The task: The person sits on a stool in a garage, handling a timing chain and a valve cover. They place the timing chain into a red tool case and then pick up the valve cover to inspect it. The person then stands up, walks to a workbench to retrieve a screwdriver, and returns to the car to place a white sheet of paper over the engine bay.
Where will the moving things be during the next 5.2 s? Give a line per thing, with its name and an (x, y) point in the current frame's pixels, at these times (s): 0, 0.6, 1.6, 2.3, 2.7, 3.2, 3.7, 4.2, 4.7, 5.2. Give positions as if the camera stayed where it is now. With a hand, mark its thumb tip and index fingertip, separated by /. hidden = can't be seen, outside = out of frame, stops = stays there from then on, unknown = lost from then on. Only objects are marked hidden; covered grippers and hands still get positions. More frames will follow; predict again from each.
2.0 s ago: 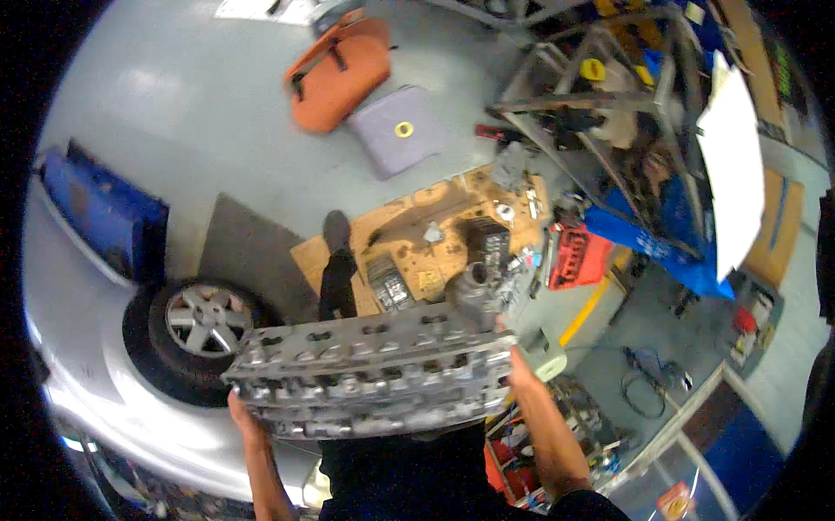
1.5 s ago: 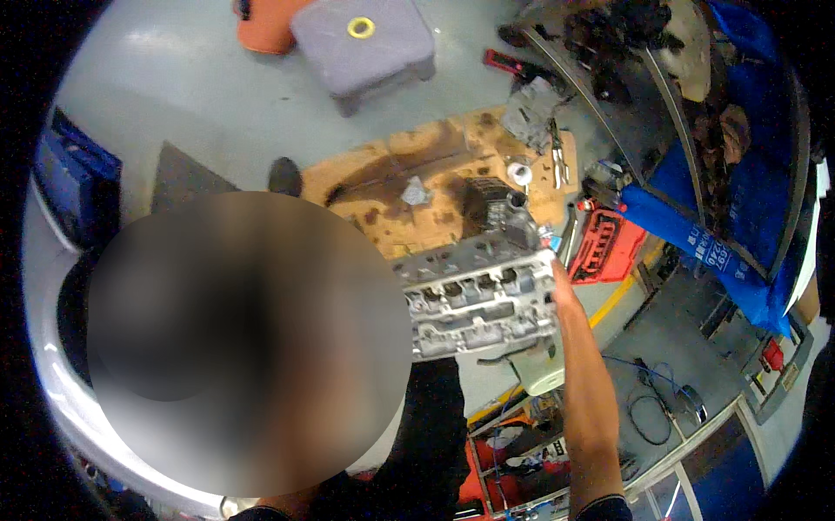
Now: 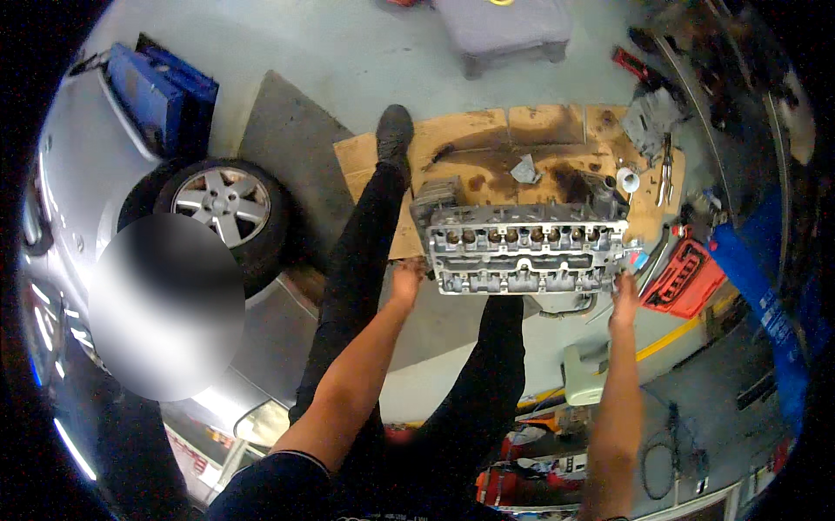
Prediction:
aluminium cylinder head: (524, 250) (541, 250) (533, 257) (523, 255) (516, 240) (537, 238) (527, 231) (532, 240) (552, 261) (515, 214)
left hand: (414, 259)/(425, 261) (446, 290)/(448, 297) (437, 263)/(442, 272) (403, 240)/(405, 234) (409, 209)/(403, 204) (552, 264)/(564, 248) (589, 281)/(602, 272) (584, 281)/(599, 274) (582, 275)/(604, 270) (582, 270)/(600, 263)
right hand: (624, 273)/(624, 271) (528, 297)/(529, 301) (494, 294)/(498, 293) (480, 290)/(480, 288) (494, 298)/(494, 293) (519, 319)/(517, 316) (560, 280)/(554, 260) (568, 276)/(564, 255) (497, 243)/(496, 233) (494, 242)/(485, 235)

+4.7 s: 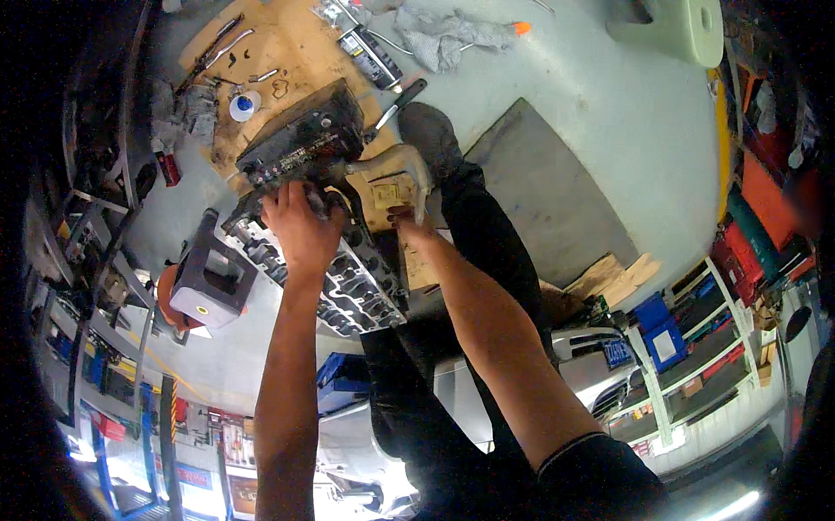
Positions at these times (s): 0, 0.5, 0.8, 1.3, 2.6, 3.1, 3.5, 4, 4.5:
left hand: (332, 204)/(308, 178) (326, 208)/(303, 186) (328, 205)/(303, 183) (326, 206)/(300, 184) (328, 194)/(295, 170) (316, 379)/(285, 372) (391, 439)/(370, 433) (478, 415)/(470, 405) (538, 385)/(540, 380)
right hand: (394, 208)/(388, 204) (374, 241)/(374, 241) (379, 250)/(377, 245) (381, 257)/(376, 248) (397, 233)/(399, 225) (448, 221)/(442, 217) (560, 218)/(558, 204) (617, 233)/(613, 216) (678, 305)/(676, 278)

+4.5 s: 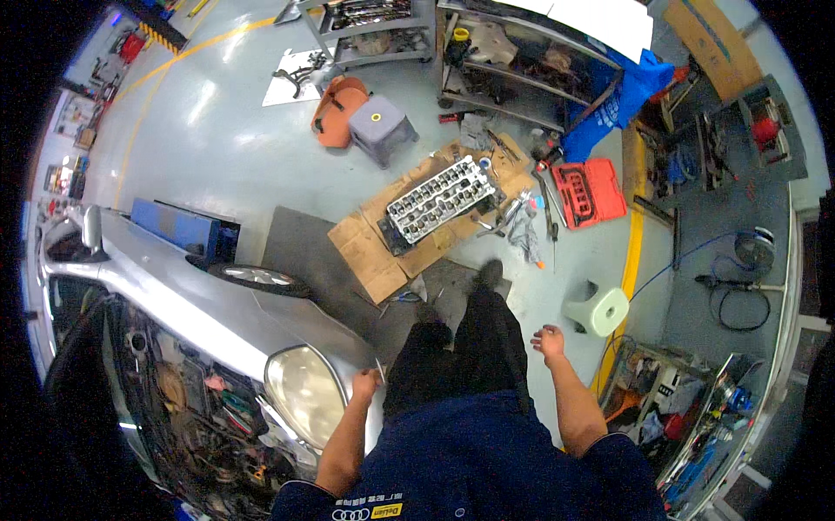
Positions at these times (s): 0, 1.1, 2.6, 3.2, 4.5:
left hand: (375, 369)/(377, 371) (413, 411)/(410, 410) (397, 390)/(401, 399) (401, 385)/(404, 391) (398, 418)/(398, 422)
right hand: (540, 330)/(542, 325) (575, 356)/(571, 355) (563, 365)/(559, 360) (562, 377)/(558, 374) (566, 330)/(562, 327)

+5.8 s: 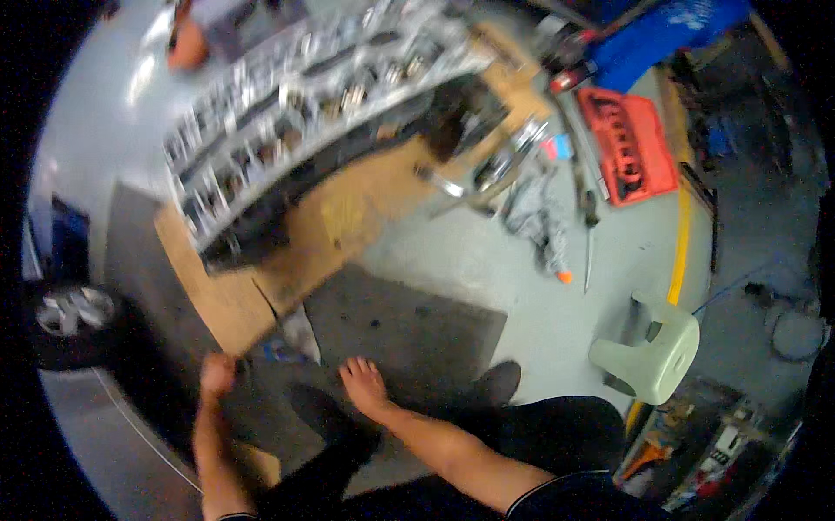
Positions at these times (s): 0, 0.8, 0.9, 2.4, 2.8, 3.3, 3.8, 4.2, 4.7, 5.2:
bunch of hand tools with blue pliers: (280, 352) (280, 352) (280, 352) (433, 307) (513, 276) (542, 242) (536, 282) (557, 376) outside hidden
bent metal bar and wrenches bunch: (578, 163) (578, 163) (578, 163) (572, 161) (575, 145) (564, 146) (585, 226) (587, 389) outside outside
grey rag: (538, 215) (538, 215) (538, 215) (538, 215) (538, 215) (537, 197) (517, 235) (514, 328) (662, 506) hidden
left hand: (229, 369)/(228, 359) (268, 371)/(260, 361) (272, 365)/(265, 354) (411, 330)/(414, 299) (496, 292)/(499, 266) (538, 234)/(540, 228) (514, 287)/(522, 272) (520, 384)/(534, 357) outside unknown
right hand: (348, 377)/(344, 367) (462, 196)/(461, 184) (463, 195)/(461, 183) (567, 196)/(589, 188) (583, 182)/(596, 174) (577, 177)/(588, 170) (584, 272)/(591, 266) (562, 442)/(565, 437) outside outside

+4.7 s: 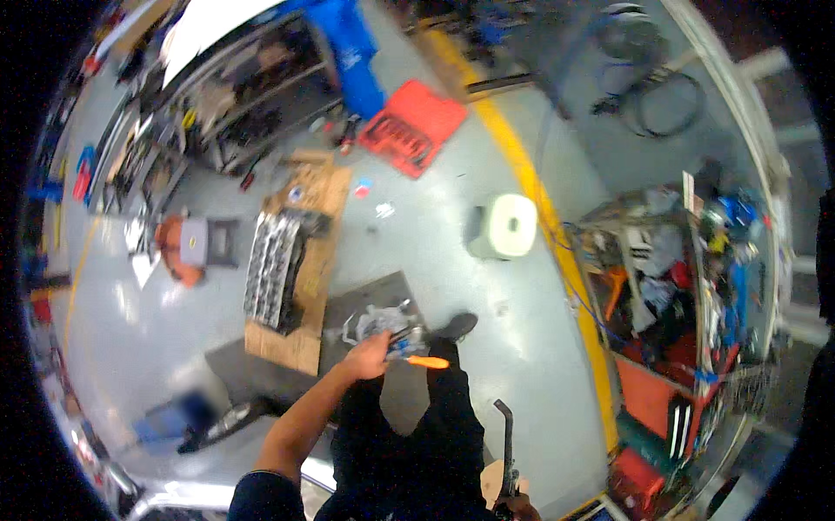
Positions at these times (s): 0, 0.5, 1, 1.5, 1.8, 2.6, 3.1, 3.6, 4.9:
bunch of hand tools with blue pliers: (404, 344) (456, 325) (643, 270) (775, 269) (810, 265) (715, 325) (720, 318) hidden hidden
bent metal bar and wrenches bunch: (508, 462) (589, 394) (740, 302) (721, 274) (707, 270) (707, 267) (707, 267) hidden hidden
grey rag: (376, 326) (514, 332) (676, 320) (775, 298) (795, 292) (734, 286) (733, 289) (733, 289) hidden
left hand: (385, 363)/(385, 343) (458, 351)/(457, 323) (647, 294)/(652, 269) (779, 292)/(783, 261) (808, 290)/(814, 266) (721, 318)/(724, 316) (722, 314)/(728, 310) (584, 365)/(574, 361) (431, 415)/(429, 414)
right hand: (504, 487)/(510, 485) (565, 430)/(574, 428) (729, 338)/(740, 332) (724, 307)/(730, 301) (718, 296)/(722, 288) (713, 339)/(714, 336) (714, 327)/(716, 326) (692, 313)/(694, 304) (451, 207)/(444, 204)

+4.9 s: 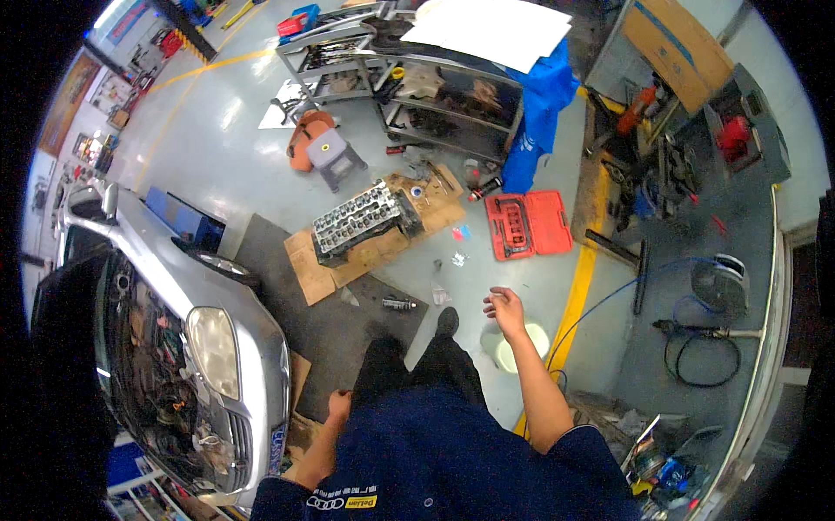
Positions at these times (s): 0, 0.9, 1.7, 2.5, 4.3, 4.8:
left hand: (346, 391)/(345, 390) (363, 274)/(361, 273) (386, 236)/(384, 236) (411, 302)/(407, 303) (354, 308)/(355, 311) (363, 328)/(364, 330)
right hand: (493, 299)/(492, 294) (493, 366)/(490, 367) (504, 346)/(501, 349) (575, 276)/(571, 278) unknown

